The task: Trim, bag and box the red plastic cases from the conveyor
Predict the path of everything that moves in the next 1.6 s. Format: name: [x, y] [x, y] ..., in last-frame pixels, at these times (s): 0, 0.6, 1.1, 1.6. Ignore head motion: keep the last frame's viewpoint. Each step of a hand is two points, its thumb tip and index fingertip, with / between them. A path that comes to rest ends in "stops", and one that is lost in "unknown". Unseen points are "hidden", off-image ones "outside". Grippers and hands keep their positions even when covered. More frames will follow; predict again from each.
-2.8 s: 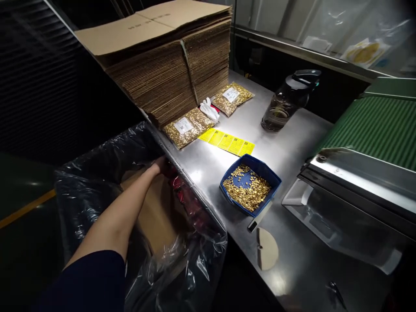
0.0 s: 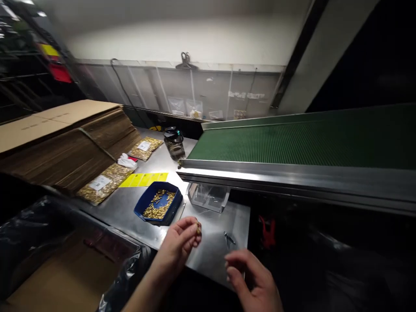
small bunch of brass inserts: [198, 229] [237, 257] [239, 261] [242, 264]
left hand: [198, 223]/[196, 225] [237, 256]/[235, 258] [246, 262]/[248, 267] [245, 264]/[248, 270]

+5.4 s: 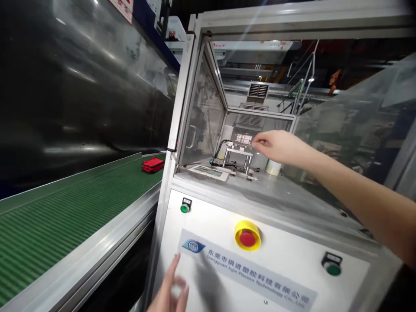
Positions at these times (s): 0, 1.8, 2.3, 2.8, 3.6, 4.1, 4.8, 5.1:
red plastic case with black trim: [153, 165] [146, 171] [24, 185] hidden hidden hidden hidden hidden
right hand: [259, 149]/[261, 153] [124, 178]/[132, 171] [31, 189]/[63, 178] unknown

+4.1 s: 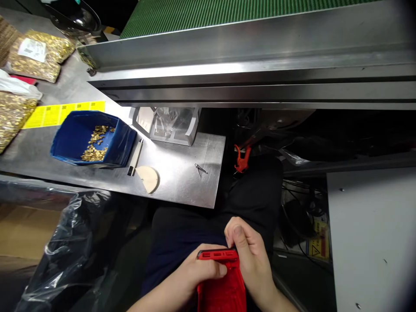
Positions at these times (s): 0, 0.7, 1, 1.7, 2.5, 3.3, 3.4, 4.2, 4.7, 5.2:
red plastic case with black trim: [221, 282] [220, 281] [217, 279] [201, 281] [205, 269] [210, 267] [211, 267] [209, 268] [204, 257] [205, 259]
metal nail clippers: [200, 169] [200, 169] [200, 169] [195, 171] [198, 242] [212, 227] [212, 232] [226, 218] [207, 250] [207, 252]
left hand: [226, 274]/[231, 276] [227, 266]/[235, 268] [224, 259]/[238, 255] [191, 308]/[217, 244] [213, 272]/[221, 248] [215, 269]/[224, 248] [214, 269]/[224, 246] [212, 274]/[224, 248] [209, 285]/[218, 225] [210, 284]/[217, 225]
right hand: [234, 225]/[231, 250] [244, 222]/[237, 244] [232, 230]/[223, 233] [198, 173]/[200, 170] [211, 248]/[202, 239] [219, 234]/[215, 234] [220, 237]/[215, 233] [233, 227]/[226, 219] [213, 257]/[209, 251] [209, 260]/[207, 256]

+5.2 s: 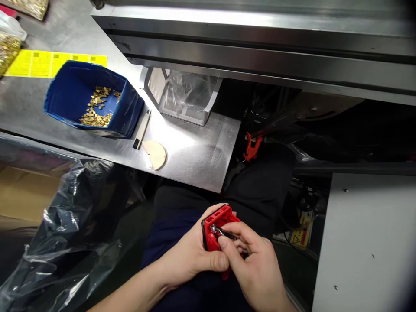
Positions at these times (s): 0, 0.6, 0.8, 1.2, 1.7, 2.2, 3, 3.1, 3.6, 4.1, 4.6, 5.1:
red plastic case with black trim: [220, 238] [219, 234] [218, 234] [227, 258] [225, 260] [201, 234] [177, 209] [172, 208] [164, 211] [155, 226] [153, 247] [168, 240]
metal nail clippers: [221, 232] [219, 228] [226, 225] [229, 226] [223, 230] [245, 187] [202, 148] stops
beige half-round sponge: [155, 154] [155, 154] [155, 154] [155, 154] [155, 154] [155, 154] [155, 154] [155, 154] [155, 154] [155, 154] [152, 156] [174, 154]
left hand: [230, 263]/[229, 208] [226, 251]/[225, 205] [225, 250]/[225, 205] [220, 250]/[240, 234] [221, 253]/[244, 245] unknown
right hand: [221, 239]/[217, 235] [222, 233]/[218, 234] [228, 232]/[225, 228] [238, 238]/[230, 227] [234, 240]/[224, 231] [247, 198]/[244, 191] [194, 198]/[191, 182] [182, 233]/[174, 206] [167, 210]/[170, 202] [160, 197]/[165, 213] [147, 163]/[160, 150] [166, 161]/[173, 144]

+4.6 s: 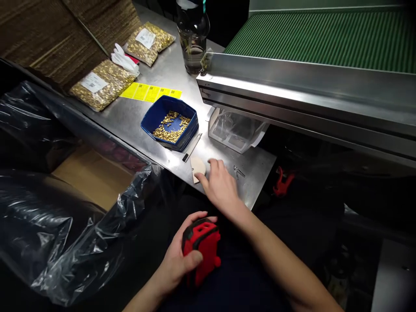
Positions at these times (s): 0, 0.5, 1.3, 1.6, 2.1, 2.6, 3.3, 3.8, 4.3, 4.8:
red plastic case with black trim: [202, 250] [212, 249] [221, 244] [218, 241] [239, 241] [240, 238] [227, 233] [232, 240] [226, 216] [207, 205]
beige half-round sponge: [198, 168] [215, 171] [219, 173] stops
left hand: [202, 252]/[206, 216] [228, 283]/[209, 213] [235, 261]/[227, 217] [232, 258]/[222, 212] [229, 273]/[223, 215] [220, 222]/[229, 209] [217, 213]/[233, 214] [222, 215]/[230, 208] [210, 206]/[225, 209] [178, 193]/[208, 184]
right hand: [199, 175]/[208, 165] [210, 176]/[218, 163] [240, 228]/[242, 258] [237, 236]/[245, 260] [243, 261]/[243, 228] [236, 256]/[247, 230] [232, 260]/[234, 239] [240, 225]/[234, 233] [244, 211]/[232, 209] [212, 246]/[208, 215]

